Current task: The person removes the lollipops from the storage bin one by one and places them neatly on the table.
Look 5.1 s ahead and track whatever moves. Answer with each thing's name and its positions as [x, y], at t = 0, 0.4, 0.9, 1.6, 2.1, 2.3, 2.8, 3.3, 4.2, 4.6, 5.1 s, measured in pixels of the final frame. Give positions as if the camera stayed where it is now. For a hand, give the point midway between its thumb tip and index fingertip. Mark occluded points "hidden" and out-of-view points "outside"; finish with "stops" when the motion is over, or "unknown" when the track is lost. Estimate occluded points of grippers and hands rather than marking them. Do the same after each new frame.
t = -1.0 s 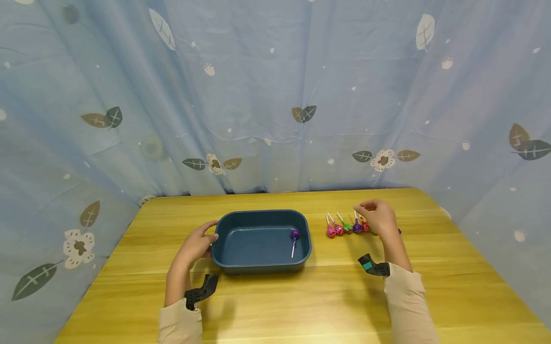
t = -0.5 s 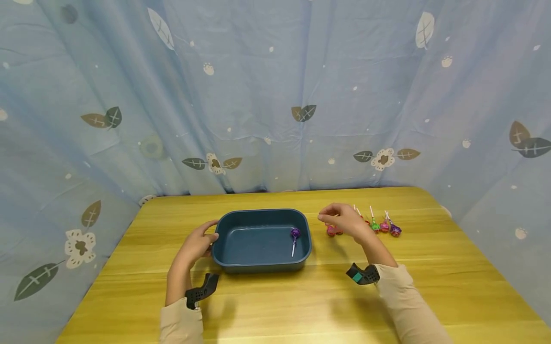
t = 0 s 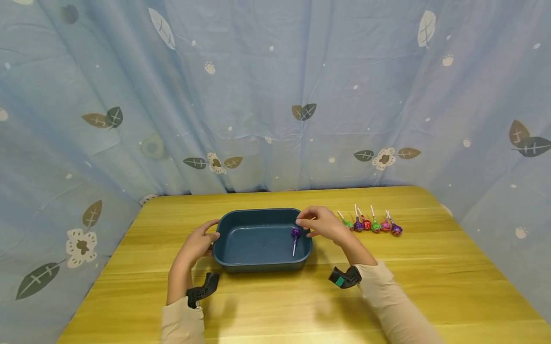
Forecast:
purple lollipop: [295, 236] [295, 236] [295, 236] [284, 249] [275, 246] [274, 246] [270, 245] [274, 235] [294, 220] [305, 218] [315, 225]
right hand: [295, 222] [282, 224] [281, 224] [277, 229] [277, 239] [275, 242] [271, 246] [274, 238] [295, 222] [305, 221] [316, 226]

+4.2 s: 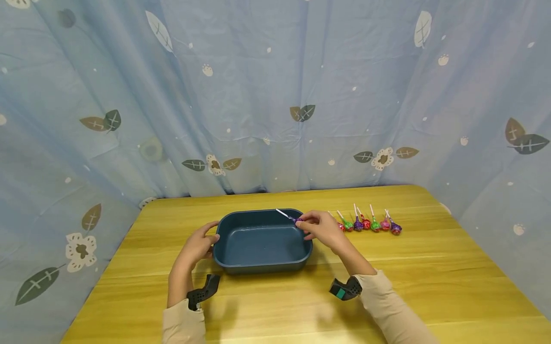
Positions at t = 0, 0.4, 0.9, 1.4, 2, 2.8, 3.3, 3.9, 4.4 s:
purple lollipop: [294, 221] [305, 218] [316, 226] [327, 225] [345, 227] [376, 228] [399, 227] stops
right hand: [295, 223] [305, 221] [316, 226] [330, 227] [347, 229] [378, 231] [400, 230] [408, 228] [407, 228]

